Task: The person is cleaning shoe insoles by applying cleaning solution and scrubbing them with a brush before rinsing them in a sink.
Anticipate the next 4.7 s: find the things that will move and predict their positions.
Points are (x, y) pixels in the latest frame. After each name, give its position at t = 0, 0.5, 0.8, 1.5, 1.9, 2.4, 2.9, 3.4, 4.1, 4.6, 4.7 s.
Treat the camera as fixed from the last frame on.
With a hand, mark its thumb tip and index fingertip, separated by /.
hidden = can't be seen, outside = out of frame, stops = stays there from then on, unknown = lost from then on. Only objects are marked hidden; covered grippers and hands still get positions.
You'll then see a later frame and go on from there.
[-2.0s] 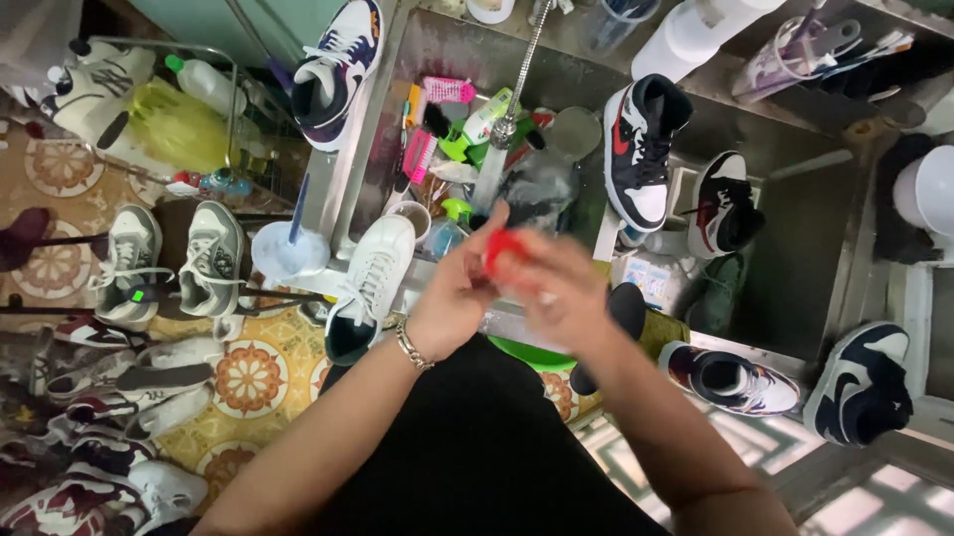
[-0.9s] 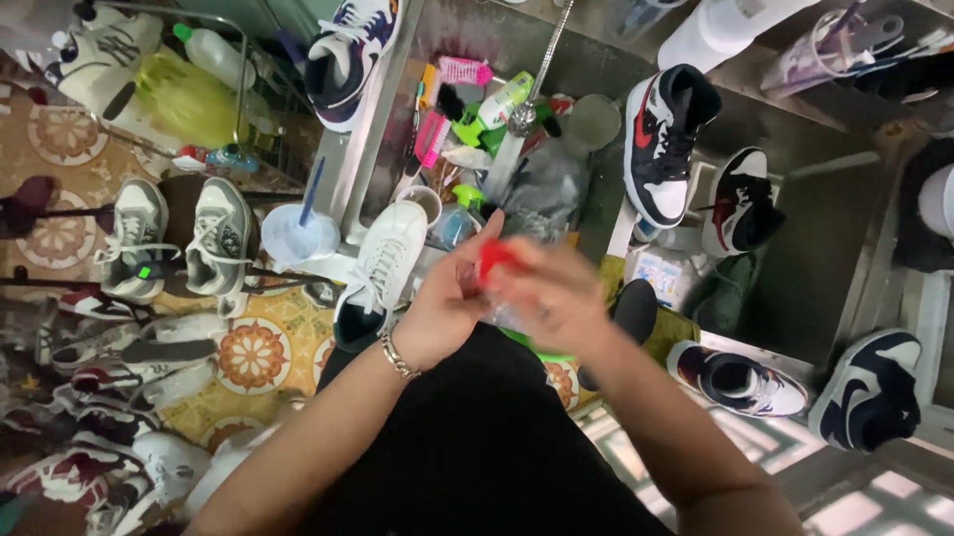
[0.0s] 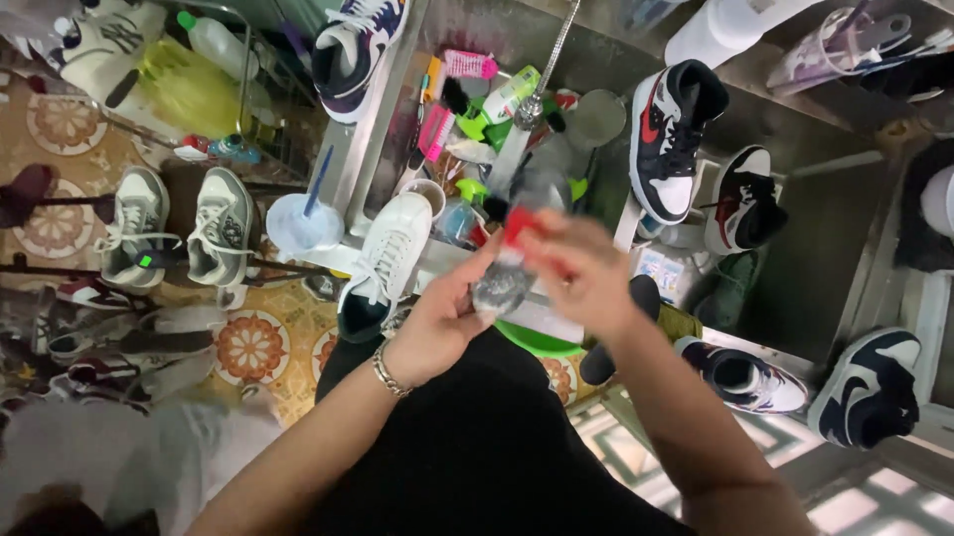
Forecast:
black shoe insole: (522, 231) (516, 231) (527, 235) (523, 267) (508, 245) (496, 196) (499, 172) (510, 165) (538, 179) (562, 150) (564, 144)
red scrub brush: (528, 238) (517, 266) (516, 258) (540, 254) (556, 248) (550, 175) (554, 149) (564, 143) (595, 182) (632, 166) (636, 157)
left hand: (495, 309)/(501, 229) (503, 287)/(506, 221) (507, 294)/(516, 234) (497, 300)/(500, 251) (499, 275)/(482, 253) (483, 228)/(471, 227) (488, 214)/(474, 216) (487, 206)/(484, 195) (486, 228)/(485, 211) (504, 200)/(505, 188) (511, 192)/(511, 182)
right hand: (523, 260)/(524, 249) (514, 284)/(511, 270) (519, 279)/(514, 277) (522, 274)/(522, 255) (554, 221)/(546, 236) (523, 165)/(534, 173) (531, 141)/(538, 141) (547, 131)/(551, 136) (573, 166)/(587, 173) (607, 140)/(625, 146) (615, 130)/(631, 137)

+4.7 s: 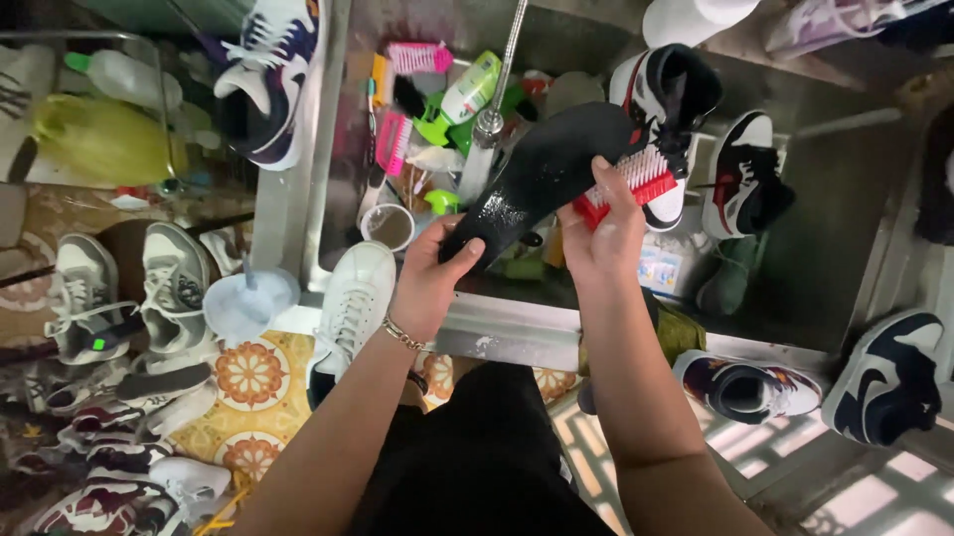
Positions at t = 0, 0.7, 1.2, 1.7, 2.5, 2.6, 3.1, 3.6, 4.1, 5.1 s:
black shoe insole: (537, 176) (503, 225) (498, 285) (492, 352) (491, 373) (489, 356) (456, 349) (415, 293) (430, 306) (415, 305)
red scrub brush: (626, 185) (646, 175) (586, 250) (523, 314) (526, 339) (547, 307) (535, 241) (511, 210) (501, 179) (501, 179)
left hand: (479, 239)/(478, 224) (492, 264)/(452, 158) (483, 320)/(483, 205) (488, 355)/(484, 242) (492, 394)/(483, 281) (488, 385)/(481, 278) (447, 366)/(430, 273) (415, 338)/(390, 270) (428, 339)/(408, 287) (417, 349)/(389, 291)
right hand: (596, 160)/(618, 154) (582, 178)/(633, 145) (546, 261)/(569, 200) (502, 310)/(509, 281) (510, 339)/(500, 318) (517, 325)/(509, 304) (528, 256)/(527, 240) (509, 228)/(521, 213) (460, 245)/(474, 232) (414, 243)/(405, 227)

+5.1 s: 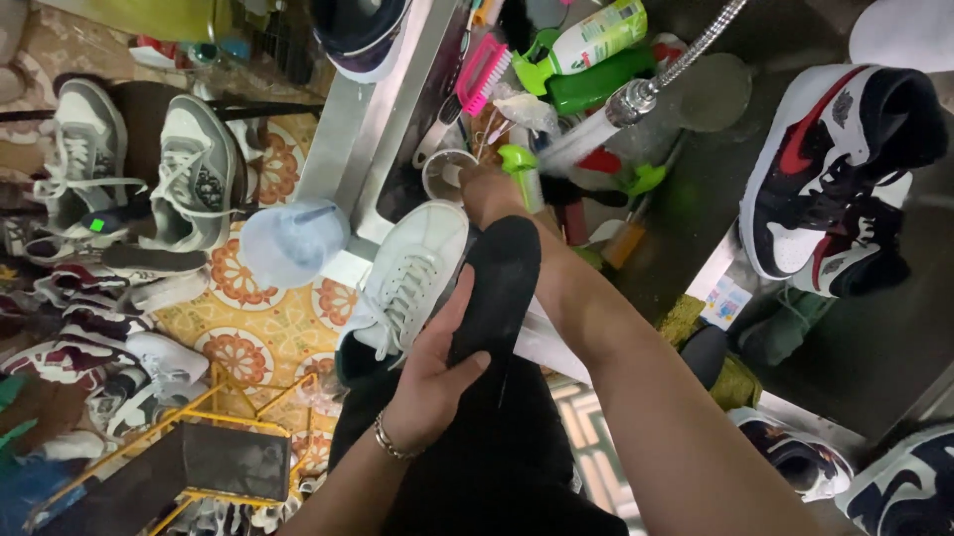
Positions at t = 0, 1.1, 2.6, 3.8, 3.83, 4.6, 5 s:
black shoe insole: (495, 302) (599, 442) outside outside outside outside outside
orange-handled brush with white head: (453, 174) (719, 370) (621, 474) (587, 502) (582, 508) outside (639, 479)
left hand: (487, 354)/(468, 276) (562, 456)/(612, 353) outside/(608, 427) outside/(541, 468) outside/(543, 469) outside/(535, 494) outside/(497, 509)
right hand: (475, 201)/(468, 179) (674, 388)/(698, 368) (623, 479)/(649, 467) (582, 493)/(618, 492) (551, 514)/(591, 516) outside (571, 492)/(605, 488)

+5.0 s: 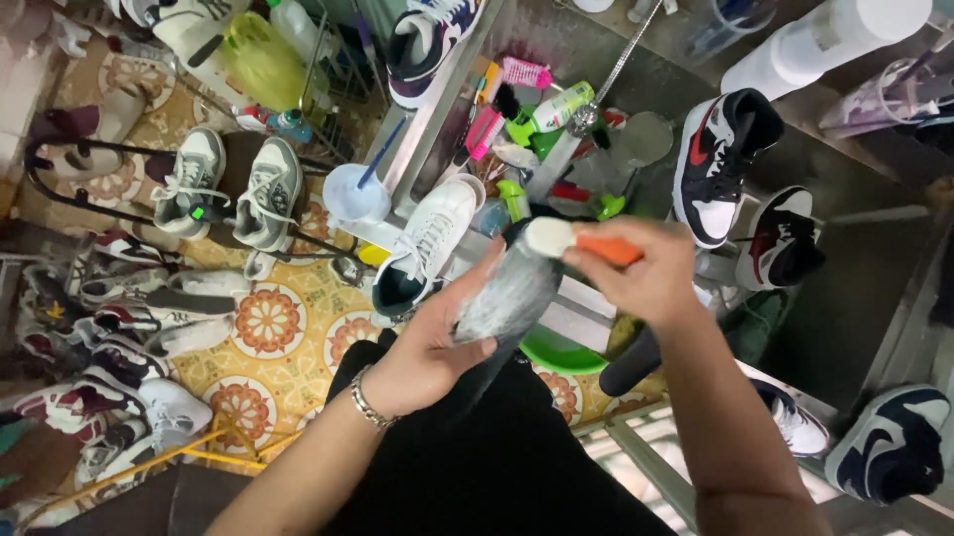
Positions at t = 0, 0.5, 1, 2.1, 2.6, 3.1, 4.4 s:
black shoe insole: (504, 310) (484, 289) (467, 285) (377, 324) (374, 346) (340, 365) (296, 373)
orange-handled brush with white head: (581, 244) (570, 252) (554, 252) (460, 288) (450, 313) (441, 313) (464, 278)
left hand: (494, 329)/(493, 237) (487, 329)/(468, 217) (474, 331)/(451, 219) (375, 288)/(380, 228) (377, 326)/(395, 265) (350, 353)/(365, 280) (294, 382)/(292, 296)
right hand: (542, 271)/(561, 253) (538, 279)/(544, 261) (526, 278)/(534, 254) (434, 304)/(446, 286) (418, 323)/(434, 308) (393, 341)/(415, 326) (385, 324)/(401, 326)

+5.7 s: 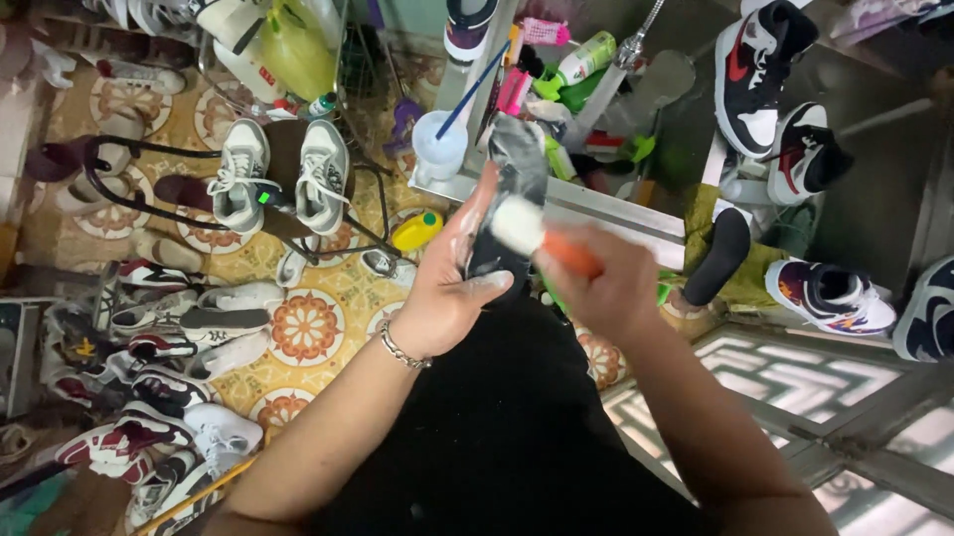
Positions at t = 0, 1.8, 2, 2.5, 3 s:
black shoe insole: (510, 216) (590, 139) (588, 131) (585, 114) (590, 108)
orange-handled brush with white head: (547, 241) hidden hidden (601, 159) (601, 159)
left hand: (513, 273)/(490, 172) (602, 157)/(576, 128) (583, 152)/(562, 146) (561, 157)/(549, 155) (563, 156)/(557, 137)
right hand: (539, 269)/(549, 249) (617, 111)/(598, 117) (613, 107)/(604, 103) (629, 80)/(614, 80) (637, 66)/(624, 69)

